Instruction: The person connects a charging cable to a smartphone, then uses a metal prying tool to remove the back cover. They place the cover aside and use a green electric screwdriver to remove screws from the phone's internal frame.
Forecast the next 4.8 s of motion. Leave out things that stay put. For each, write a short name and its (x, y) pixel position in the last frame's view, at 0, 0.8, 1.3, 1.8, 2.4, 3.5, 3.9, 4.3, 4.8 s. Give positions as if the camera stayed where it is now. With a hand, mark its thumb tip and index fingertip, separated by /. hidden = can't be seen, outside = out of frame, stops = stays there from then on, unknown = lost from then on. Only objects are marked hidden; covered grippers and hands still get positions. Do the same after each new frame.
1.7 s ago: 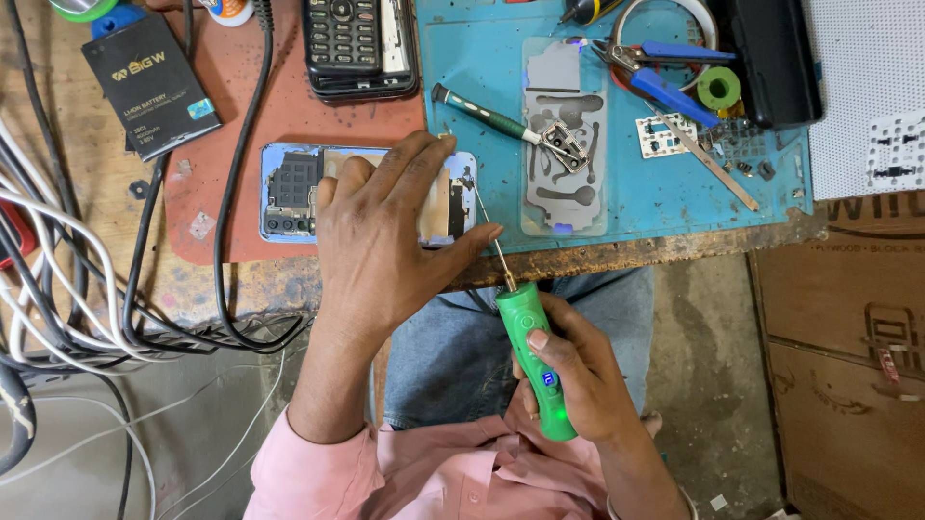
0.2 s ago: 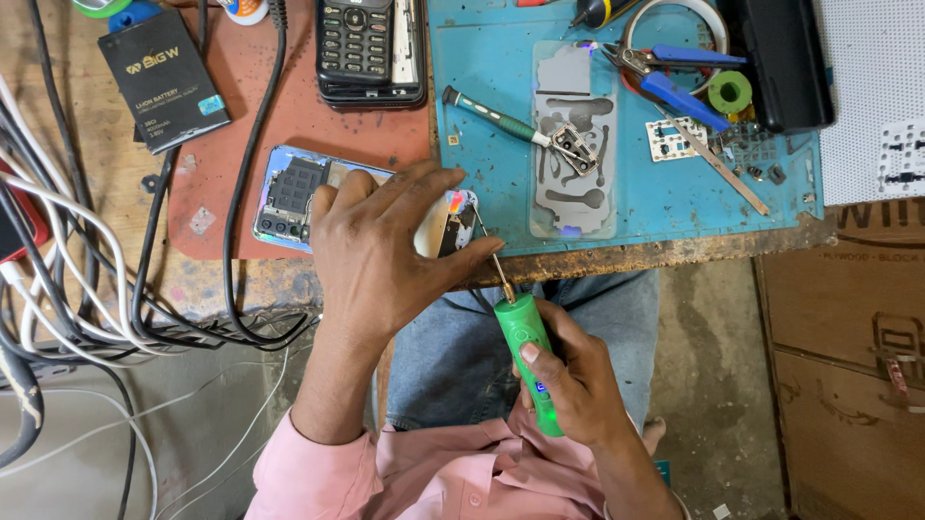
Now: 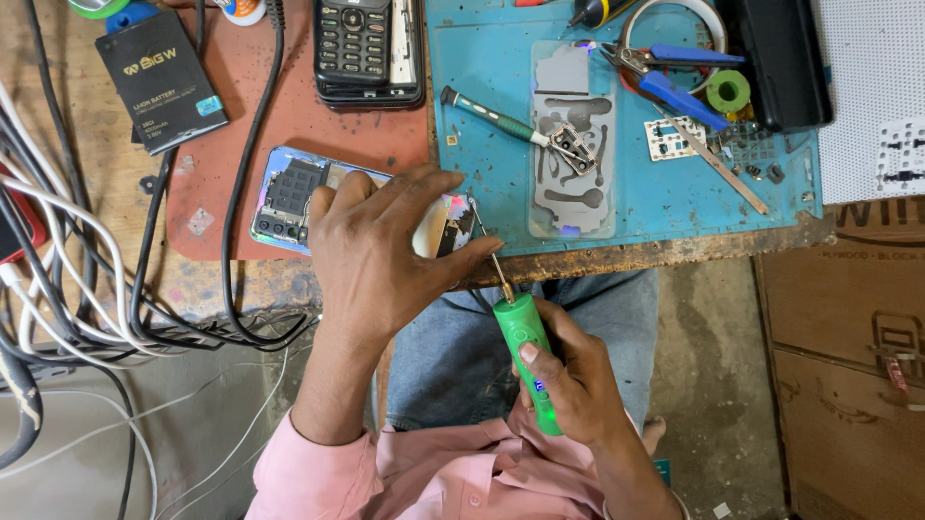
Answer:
opened blue smartphone: (363, 208) (363, 208) (364, 206) (364, 207) (365, 206) (365, 204) (376, 204) (346, 188) (330, 179)
green electric screwdriver: (525, 351) (527, 347) (550, 350) (576, 381) (584, 388) (575, 354) (620, 327) (609, 345) (565, 359)
left hand: (493, 239)/(450, 176) (492, 243)/(450, 159) (500, 260)/(430, 132) (503, 284)/(434, 136) (513, 285)/(443, 140) (510, 281)/(443, 146) (462, 294)/(491, 194) (429, 254)/(409, 186) (392, 267)/(399, 193)
right hand: (528, 344)/(514, 306) (522, 347)/(516, 301) (548, 352)/(535, 308) (589, 354)/(543, 349) (591, 349)/(550, 360) (584, 335)/(551, 321) (621, 347)/(603, 288) (605, 361)/(589, 297) (558, 367)/(539, 292)

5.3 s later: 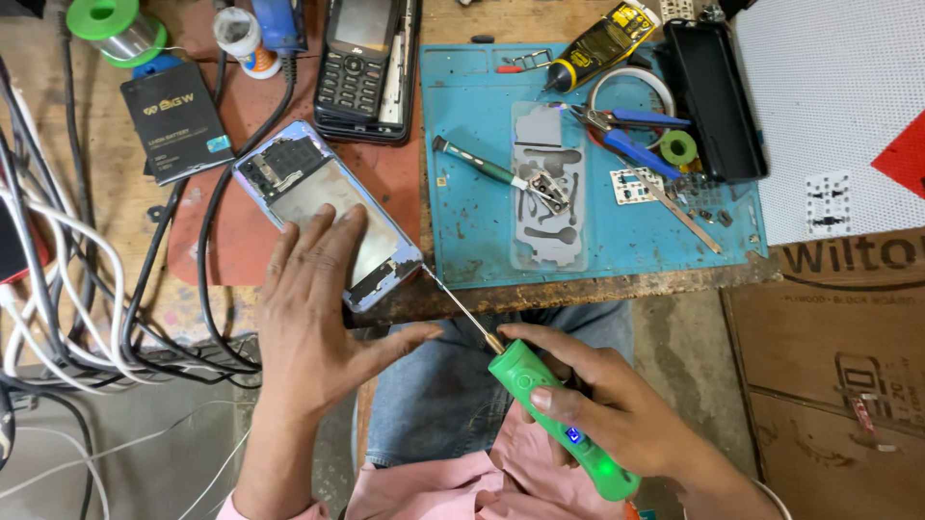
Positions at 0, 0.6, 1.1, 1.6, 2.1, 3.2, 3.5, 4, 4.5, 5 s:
green electric screwdriver: (551, 403) (555, 407) (556, 410) (556, 409) (557, 410) (536, 402) (531, 397) (507, 383) (494, 378) (491, 371)
left hand: (437, 330)/(357, 214) (476, 355)/(371, 213) (488, 376)/(381, 218) (487, 376)/(381, 219) (488, 376)/(380, 220) (478, 373)/(378, 219) (477, 371)/(378, 219) (470, 366)/(380, 215) (449, 353)/(379, 236) (453, 353)/(384, 234)
right hand: (537, 400)/(511, 335) (545, 385)/(514, 341) (539, 383)/(508, 338) (541, 382)/(510, 336) (544, 383)/(509, 332) (524, 379)/(502, 330) (521, 379)/(499, 327) (496, 383)/(491, 322) (484, 370)/(494, 323) (487, 376)/(502, 323)

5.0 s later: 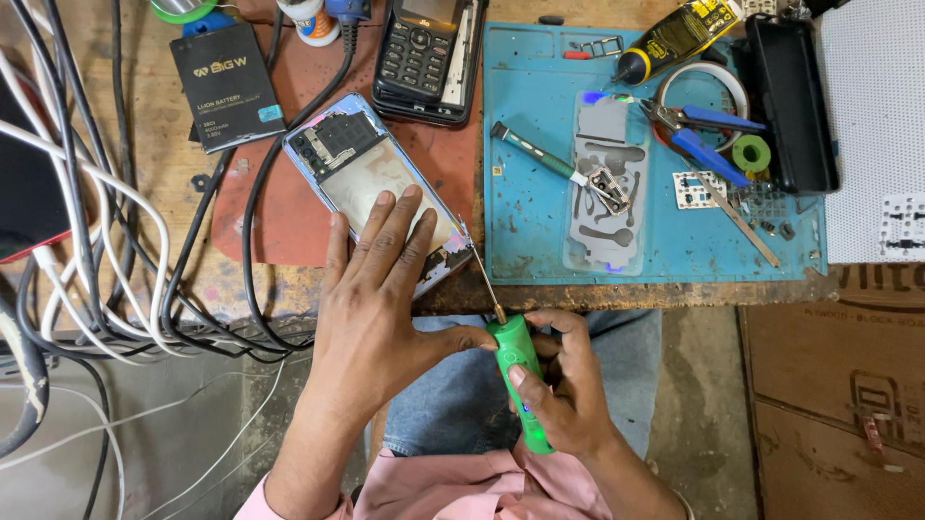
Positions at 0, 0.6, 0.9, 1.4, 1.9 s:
green electric screwdriver: (520, 368) (553, 410) (559, 422) (560, 424) (560, 416)
left hand: (489, 350)/(428, 222) (502, 381)/(422, 213) (507, 382)/(420, 211) (511, 376)/(421, 211) (515, 370)/(423, 206)
right hand: (517, 374)/(533, 320) (547, 395)/(541, 341) (557, 397)/(537, 357) (560, 397)/(542, 358) (560, 388)/(551, 348)

